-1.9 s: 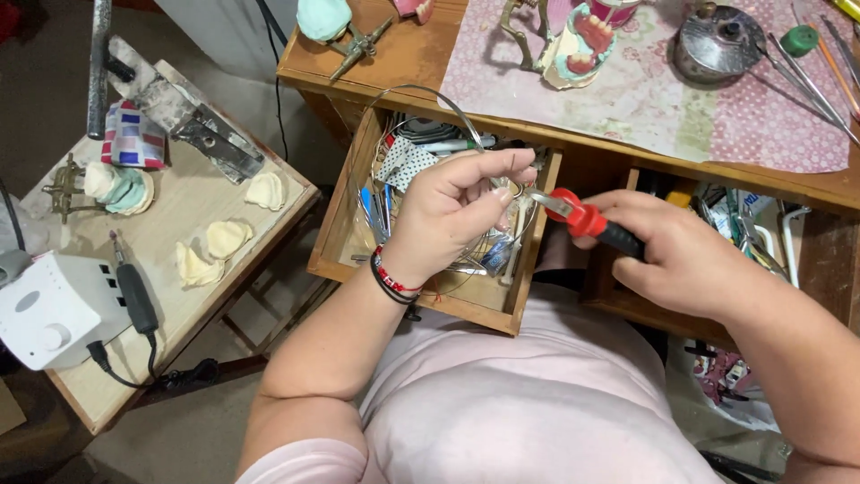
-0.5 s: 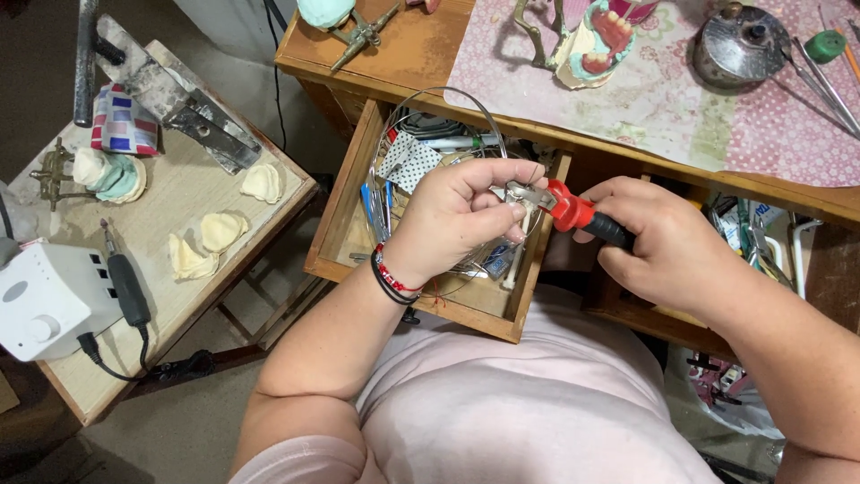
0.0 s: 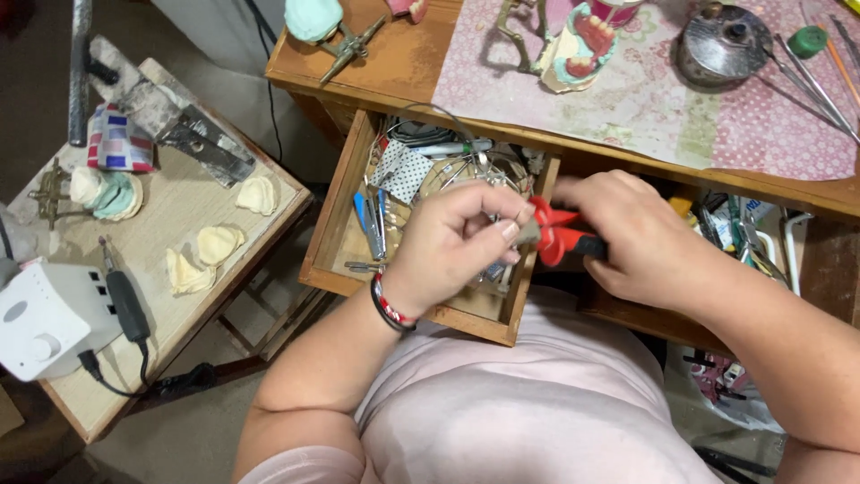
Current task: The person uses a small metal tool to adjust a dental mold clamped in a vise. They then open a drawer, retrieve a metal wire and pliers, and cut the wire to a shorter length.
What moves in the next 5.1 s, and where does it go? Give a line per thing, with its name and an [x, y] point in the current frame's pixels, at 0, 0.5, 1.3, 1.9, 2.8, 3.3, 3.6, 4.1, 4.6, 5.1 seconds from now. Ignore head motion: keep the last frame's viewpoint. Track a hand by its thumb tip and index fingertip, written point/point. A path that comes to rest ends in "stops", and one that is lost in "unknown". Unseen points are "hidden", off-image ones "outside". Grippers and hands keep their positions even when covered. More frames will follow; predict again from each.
red and black wire cutters: [559, 234] [561, 264] [783, 251] [749, 249] hidden hidden hidden hidden hidden hidden
steel bending pliers: hidden hidden hidden hidden outside outside outside [654, 45] [685, 13] [683, 45]
coil of metal wire: [433, 181] [448, 211] [469, 205] [469, 205] hidden hidden hidden hidden hidden hidden
left hand: [515, 227]/[523, 223] [522, 256]/[518, 267] [453, 278]/[445, 279] [378, 278]/[381, 281] [436, 99]/[425, 116] [446, 90]/[453, 76] [506, 76]/[513, 83] [595, 30]/[608, 41] [565, 5]/[577, 17] [616, 89]/[602, 89]
right hand: [583, 249]/[548, 204] [577, 253]/[566, 233] [767, 290]/[796, 247] [707, 377]/[747, 258] [817, 157]/outside outside outside [591, 108]/[594, 97] [613, 72]/[616, 74] [627, 78]/[628, 84]

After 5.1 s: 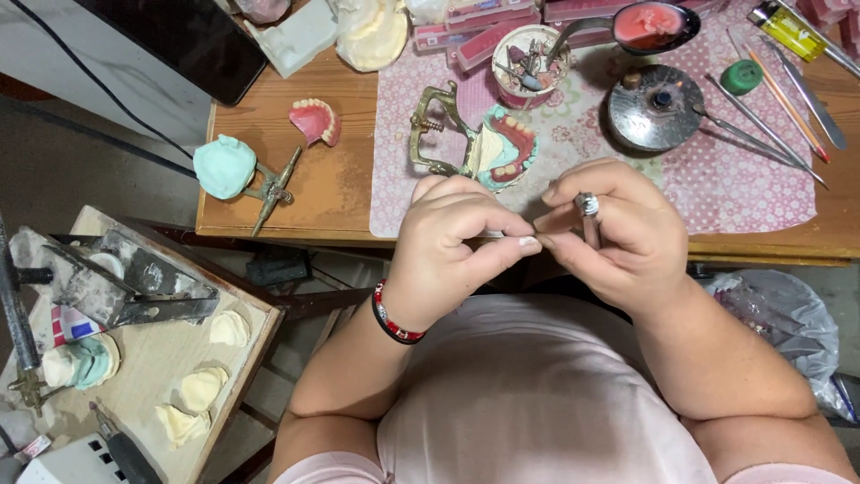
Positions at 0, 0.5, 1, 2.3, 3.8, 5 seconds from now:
steel bending pliers: [589, 219] [545, 241] [558, 242] [555, 251] [554, 263] [570, 284]
left hand: [537, 241]/[523, 240] [517, 243]/[506, 240] [536, 280]/[531, 274] [538, 253]/[527, 249] [543, 279]/[547, 270] [547, 290]/[550, 289]
right hand: [545, 229]/[549, 228] [550, 244]/[521, 238] [537, 269]/[550, 290] [549, 230]/[533, 249] [542, 255]/[548, 260] [553, 253]/[556, 296]

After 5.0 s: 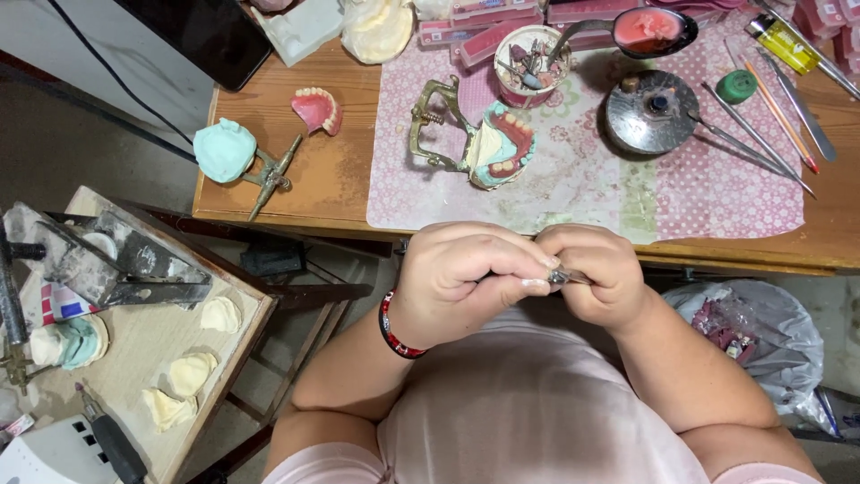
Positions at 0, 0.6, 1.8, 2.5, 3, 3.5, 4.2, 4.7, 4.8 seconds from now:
steel bending pliers: [568, 277] [597, 209] [568, 248] [561, 251] [562, 250] [565, 245] [561, 281] [561, 262] [561, 263]
short piece of wire: hidden [550, 252] [542, 228] [536, 229] [537, 228] [537, 222] [529, 229] [523, 233] [523, 235]
left hand: [547, 278]/[550, 278] [552, 257]/[553, 258] [532, 229]/[529, 232] [530, 230]/[528, 233] [532, 233]/[530, 233] [542, 231]/[549, 208] [549, 267]/[550, 256] [532, 238]/[543, 223] [532, 239]/[543, 232]
right hand: [553, 248]/[554, 290] [555, 262]/[558, 257] [569, 292]/[532, 263] [570, 283]/[534, 265] [574, 275]/[539, 266] [571, 260]/[541, 264] [552, 300]/[539, 325] [564, 284]/[542, 299] [563, 285]/[541, 300]

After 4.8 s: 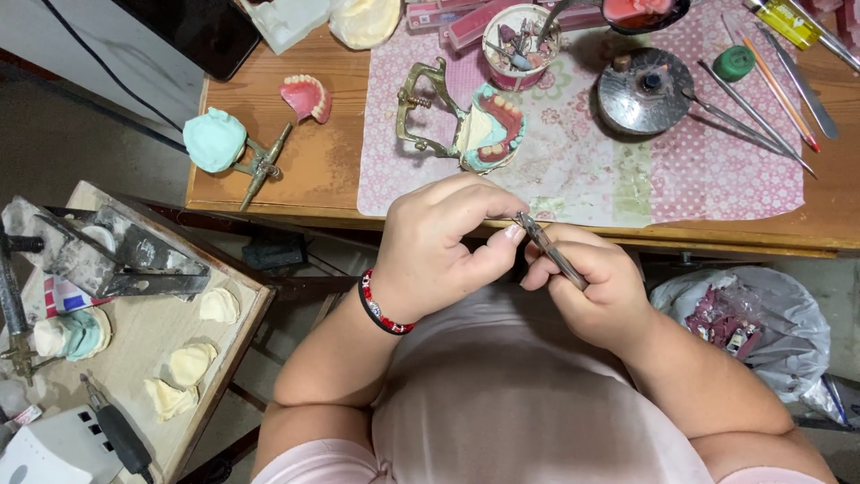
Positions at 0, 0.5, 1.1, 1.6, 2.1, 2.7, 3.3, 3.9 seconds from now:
steel bending pliers: [550, 247] [545, 245] [595, 197] [587, 214] [611, 246] [741, 166] [840, 104] [840, 104]
short piece of wire: [508, 219] [517, 226] [529, 234] [540, 257] [558, 234] hidden hidden hidden
left hand: [514, 221]/[525, 214] [510, 216]/[516, 221] [513, 226]/[527, 226] [537, 256]/[540, 251] [550, 239]/[551, 229] [545, 209]/[550, 217] [494, 225]/[493, 240] [492, 285]/[488, 300]
right hand: [552, 270]/[529, 285] [554, 255]/[526, 270] [565, 248]/[546, 231] [541, 269]/[553, 258] [553, 234]/[570, 236] [728, 149]/[741, 168] [798, 234]/[793, 249] [699, 384]/[678, 352]

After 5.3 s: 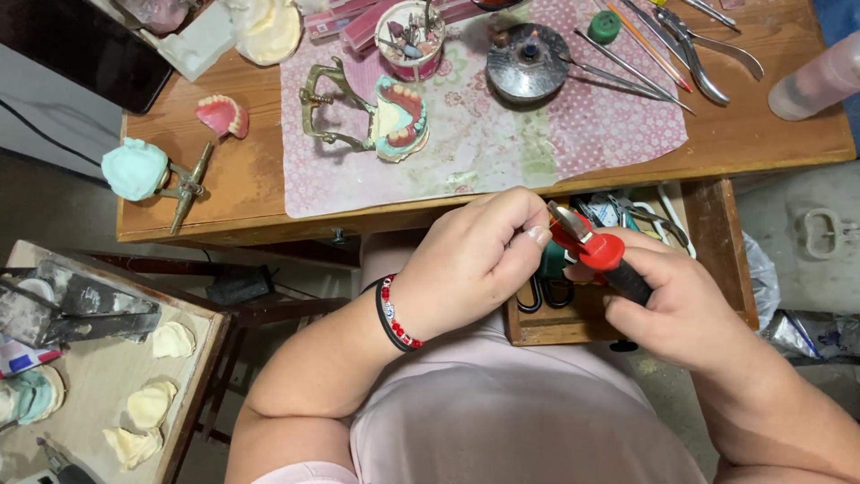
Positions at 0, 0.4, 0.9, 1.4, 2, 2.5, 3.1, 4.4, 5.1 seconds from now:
red and black wire cutters: [601, 253] [598, 249] [598, 251] [597, 252] [601, 241] [638, 226] [624, 207] hidden hidden
steel bending pliers: [700, 52] [700, 52] [700, 52] [700, 52] [700, 52] [700, 52] [700, 52] [585, 111] [488, 193]
short piece of wire: [544, 223] [545, 214] [544, 214] [544, 213] hidden hidden hidden [424, 157] [449, 188]
wooden drawer of scissors and hand tools: [625, 262] [625, 262] [625, 262] [625, 262] [625, 262] [625, 262] [615, 235] hidden hidden
left hand: [536, 233]/[531, 239] [536, 222]/[528, 226] [531, 227]/[526, 232] [528, 230]/[528, 226] [561, 219]/[549, 224] [511, 226]/[513, 228] [420, 231]/[419, 247] [440, 149]/[436, 177] [433, 168]/[434, 196]
right hand: [623, 301]/[572, 275] [619, 291]/[585, 275] [619, 291]/[584, 273] [618, 291]/[589, 257] [588, 262]/[580, 237] [642, 266]/[659, 200] [633, 301]/[665, 215] [556, 168]/[548, 176] [486, 190]/[478, 207]

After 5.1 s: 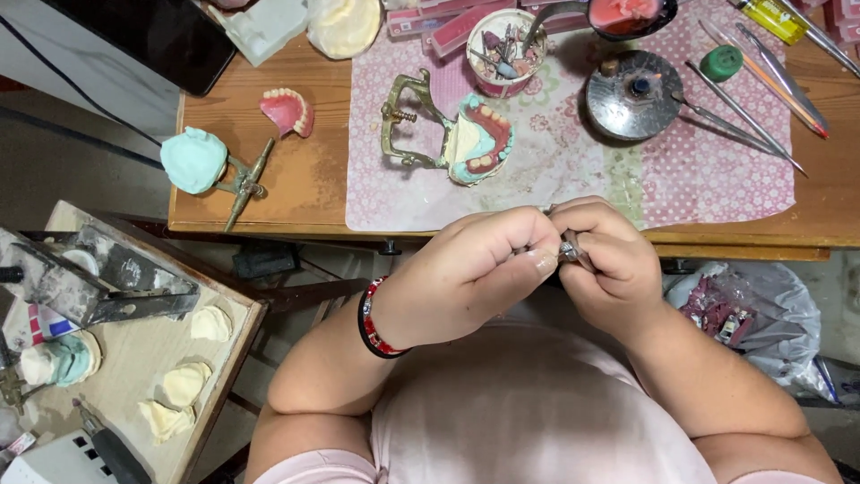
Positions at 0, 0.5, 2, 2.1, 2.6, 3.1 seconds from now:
steel bending pliers: [574, 253] [578, 257] [585, 249] [584, 249] [593, 281] [609, 311]
short piece of wire: [540, 250] [543, 253] [553, 233] [554, 232] [558, 258] [576, 278]
left hand: [547, 253]/[536, 273] [553, 257]/[543, 280] [545, 230]/[558, 223] [548, 230]/[560, 223] [565, 254]/[574, 261] [584, 282]/[594, 287]
right hand: [568, 245]/[558, 262] [559, 244]/[556, 263] [591, 241]/[572, 250] [589, 249]/[562, 258] [572, 301]/[593, 328] [602, 339]/[616, 357]

